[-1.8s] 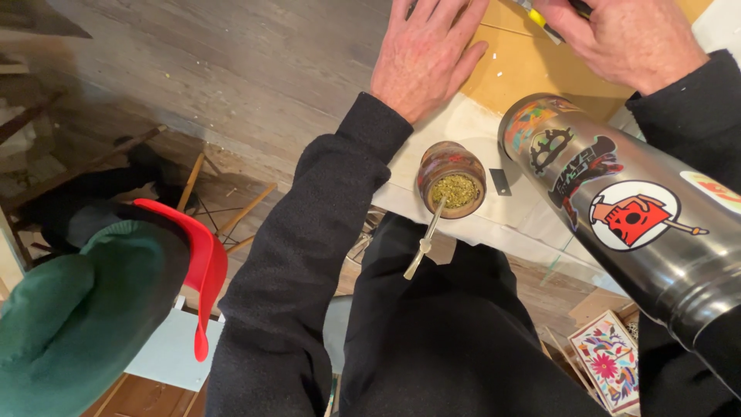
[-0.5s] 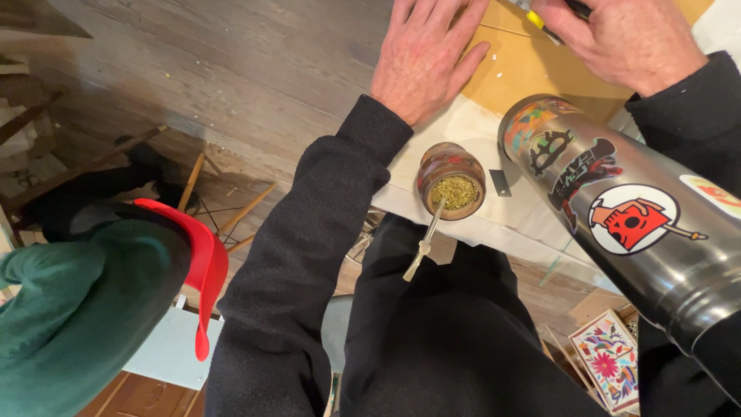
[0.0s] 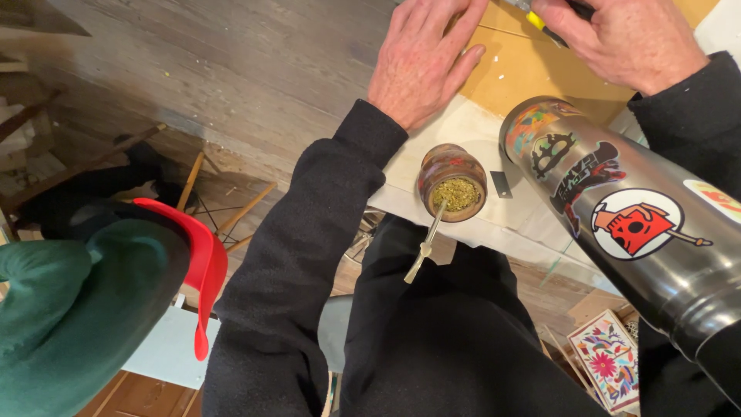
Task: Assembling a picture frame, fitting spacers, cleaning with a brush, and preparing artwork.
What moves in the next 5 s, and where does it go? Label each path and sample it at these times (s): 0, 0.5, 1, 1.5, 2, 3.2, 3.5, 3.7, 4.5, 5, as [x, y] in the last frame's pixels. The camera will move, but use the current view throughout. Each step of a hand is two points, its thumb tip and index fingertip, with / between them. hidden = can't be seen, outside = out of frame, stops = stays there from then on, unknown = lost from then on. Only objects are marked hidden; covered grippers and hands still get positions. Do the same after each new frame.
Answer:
yellow and black utility knife: [542, 22] [548, 17] [670, 27] outside [722, 289] [684, 272] stops
left hand: [476, 52]/outside [473, 53]/outside [384, 34]/outside [393, 246]/[396, 241] [615, 260]/[632, 254] [589, 252]/[620, 243] [589, 252]/[621, 243] [591, 253]/[621, 243] [593, 256]/[626, 242] [592, 256]/[626, 240]
right hand: [543, 12]/[552, 12] [547, 6]/[557, 8] [678, 6]/[683, 21] outside [724, 282]/[723, 271] [694, 263]/[684, 259] [690, 262]/[678, 256] [690, 263]/[679, 257] stops

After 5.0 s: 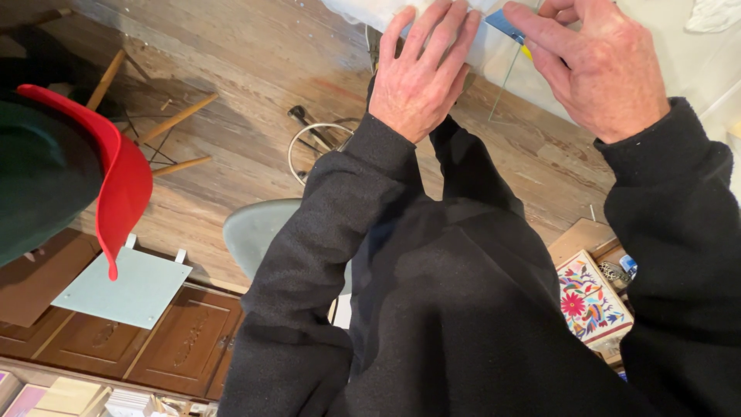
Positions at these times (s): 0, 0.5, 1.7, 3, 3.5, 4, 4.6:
yellow and black utility knife: [527, 51] [526, 50] [606, 59] outside outside outside outside
left hand: [453, 67]/[474, 9] [461, 75]/[468, 7] [477, 76]/[470, 8] outside outside outside outside
right hand: [539, 44]/[518, 18] [538, 39]/[516, 13] [618, 43]/[609, 8] outside outside outside outside

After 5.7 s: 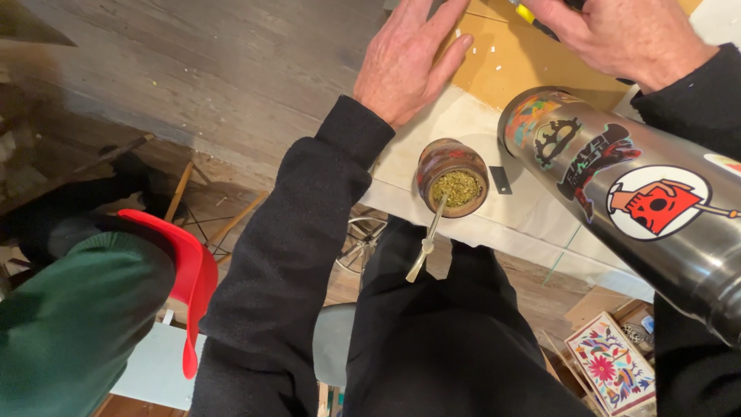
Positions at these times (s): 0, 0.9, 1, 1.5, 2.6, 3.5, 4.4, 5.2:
yellow and black utility knife: hidden hidden hidden outside outside [732, 319] outside outside
thin white spacer strip: [579, 206] [579, 206] [579, 206] [579, 206] [579, 206] [579, 206] [579, 206] [605, 228]
left hand: [464, 41]/outside [377, 83]/[378, 58] [292, 173]/[298, 172] [652, 325]/[678, 306] [644, 296]/[674, 271] [647, 301]/[682, 275] [655, 304]/[689, 270] [625, 257]/[643, 253]

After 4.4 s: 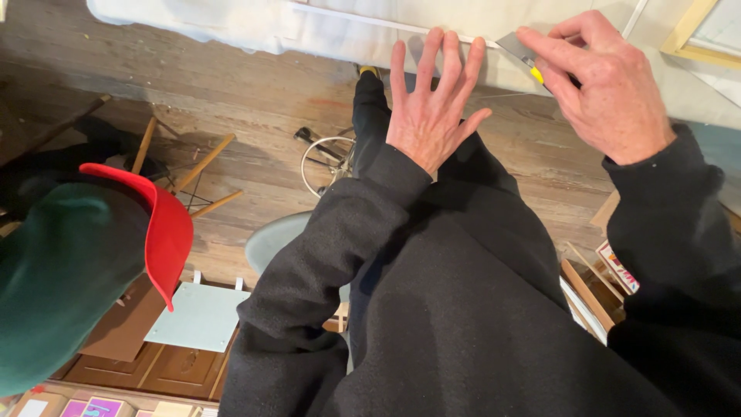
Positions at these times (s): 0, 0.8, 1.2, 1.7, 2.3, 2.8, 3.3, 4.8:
yellow and black utility knife: [540, 76] [594, 126] [661, 157] [681, 182] [675, 250] [682, 278] [663, 289] [360, 230]
thin white spacer strip: [394, 25] [468, 48] [516, 60] [740, 218] [670, 351] outside outside [234, 310]
left hand: [487, 107]/[477, 35] [433, 55]/[443, 41] [464, 58]/[470, 54] [530, 172]/[545, 145] [541, 201]/[552, 156] [549, 225]/[558, 198] [536, 245]/[541, 217] [299, 245]/[291, 221]
right hand: [542, 66]/[527, 39] [597, 106]/[589, 80] [659, 105]/[639, 77] [578, 139]/[585, 127] [559, 166]/[589, 161] [567, 180]/[597, 173] [549, 200]/[583, 201] [340, 210]/[346, 205]

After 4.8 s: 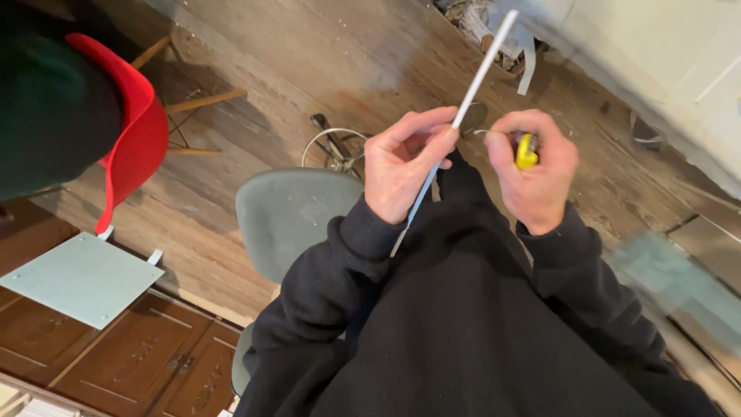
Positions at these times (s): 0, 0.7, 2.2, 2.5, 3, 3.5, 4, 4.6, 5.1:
yellow and black utility knife: [527, 151] [537, 158] outside stops
thin white spacer strip: [455, 125] [456, 112] hidden outside outside outside outside outside outside
left hand: [455, 135]/[457, 108] [445, 124]/[451, 104] unknown
right hand: [492, 130]/[501, 129] [541, 111]/[539, 127] outside outside outside outside outside outside outside

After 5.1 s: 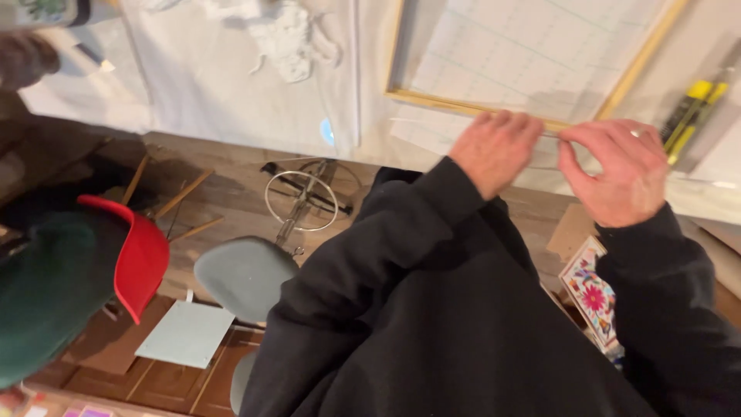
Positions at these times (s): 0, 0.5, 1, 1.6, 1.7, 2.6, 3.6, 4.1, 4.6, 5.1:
thin white spacer strip: [550, 136] [546, 137] [522, 122] [500, 118] [500, 118] [493, 116] [572, 124] hidden hidden hidden
left hand: [525, 147]/[529, 133] [514, 145]/[521, 136] [499, 131]/[509, 116] [388, 72]/[374, 50] [386, 70]/[373, 50] [393, 66]/[380, 51] [577, 131]/[579, 119] [578, 123]/[576, 120] [583, 129]/[576, 126] [575, 118]/[564, 121]
right hand: [566, 142]/[569, 137] [551, 153]/[556, 136] [529, 132]/[535, 126] [521, 121]/[521, 124] [522, 121]/[521, 125] [507, 123]/[505, 125] [493, 132]/[518, 104] [493, 130]/[498, 118] [481, 134]/[484, 121] [518, 177]/[527, 157]

